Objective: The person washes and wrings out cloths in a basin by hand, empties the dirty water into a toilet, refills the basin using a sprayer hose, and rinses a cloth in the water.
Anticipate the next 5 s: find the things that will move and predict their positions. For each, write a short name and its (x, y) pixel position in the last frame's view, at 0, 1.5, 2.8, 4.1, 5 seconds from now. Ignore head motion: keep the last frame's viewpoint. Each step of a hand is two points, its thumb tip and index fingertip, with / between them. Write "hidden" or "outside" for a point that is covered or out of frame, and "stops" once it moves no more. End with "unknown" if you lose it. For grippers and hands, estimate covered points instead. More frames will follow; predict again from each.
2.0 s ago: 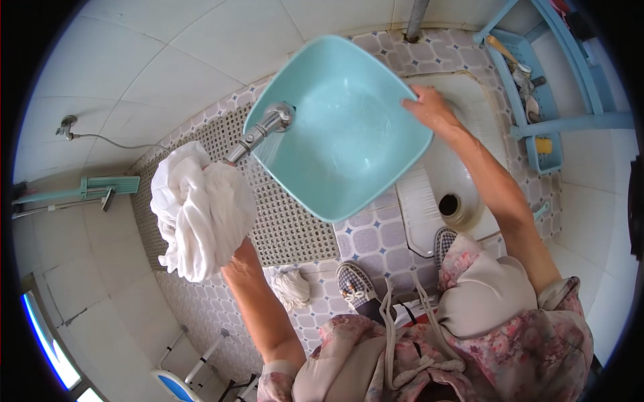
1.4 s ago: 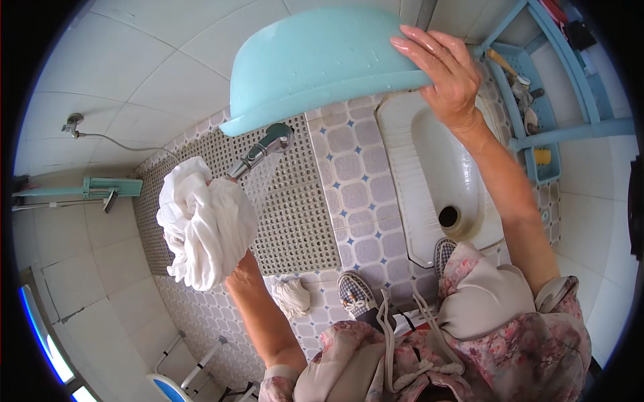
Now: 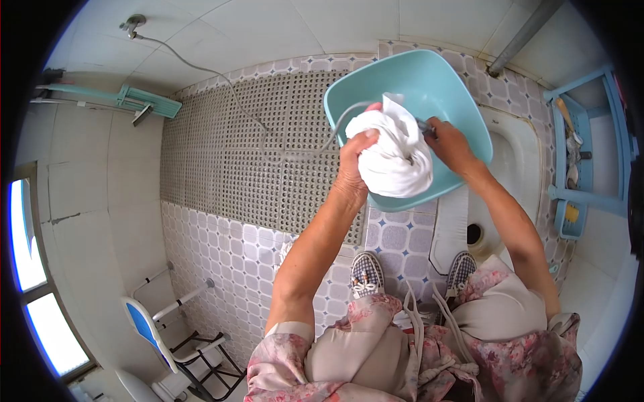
white cloth: (394, 151) (418, 139) stops
chrome sprayer with hose: (427, 129) (468, 111) (467, 113) (464, 110) (465, 109)
left hand: (374, 130)/(385, 107) (404, 189)/(397, 179) (399, 190)/(391, 187) (404, 185)/(399, 178) (406, 184)/(401, 177)
right hand: (426, 136)/(431, 129) (462, 108)/(472, 96) (461, 110)/(472, 92) (459, 113)/(470, 94) (463, 113)/(476, 93)

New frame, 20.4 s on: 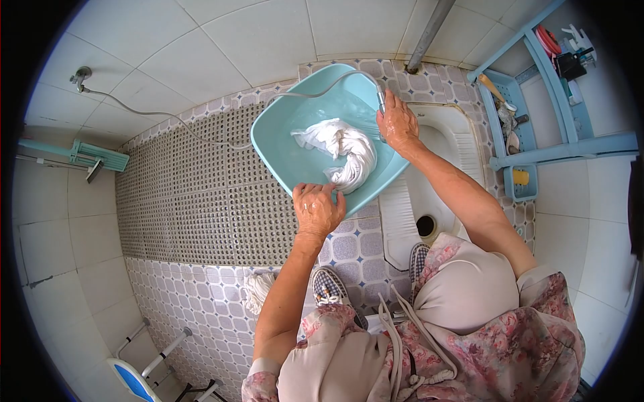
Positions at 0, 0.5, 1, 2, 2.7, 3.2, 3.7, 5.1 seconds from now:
chrome sprayer with hose: (381, 107) (382, 106) (382, 106) (388, 107) (406, 105) (400, 104) (387, 99) (364, 96)
left hand: (337, 193)/(332, 188) (337, 193)/(332, 188) (337, 193)/(332, 188) (340, 193)/(335, 191) (323, 191)/(322, 182) (223, 178)/(226, 168) (159, 138)/(156, 140) (76, 103)/(76, 78)

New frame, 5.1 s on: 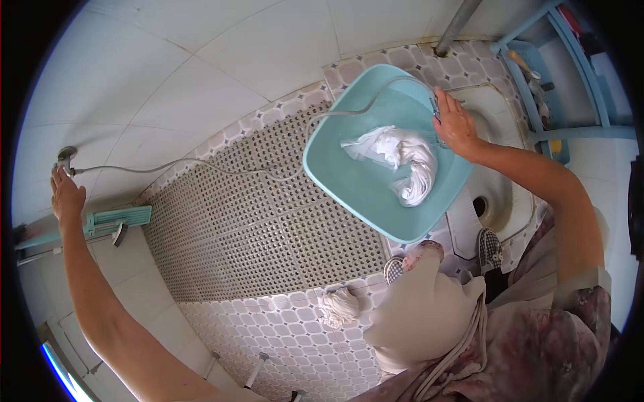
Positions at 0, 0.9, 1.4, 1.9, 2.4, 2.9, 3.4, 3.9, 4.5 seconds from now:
white cloth: (402, 158) (402, 158) (402, 158) (402, 158) (407, 167) (405, 163) (421, 151) (429, 163) (394, 159)
chrome sprayer with hose: (436, 113) (438, 113) (437, 113) (436, 117) (423, 125) stops
left hand: (71, 191)/(59, 165) (76, 198)/(60, 174) (77, 179)/(58, 167) (234, 146)/(234, 121) (398, 168)/(381, 148) (380, 174)/(366, 180) (385, 216)/(363, 229) (382, 198)/(371, 205) (365, 152)/(346, 155)
right hand: (437, 118)/(438, 88) (437, 118)/(439, 88) (437, 119)/(439, 88) (436, 120)/(439, 88) (416, 147)/(406, 124) (395, 124)/(396, 130) (491, 104)/(470, 96) (479, 134)/(463, 119) (387, 134)/(389, 116)

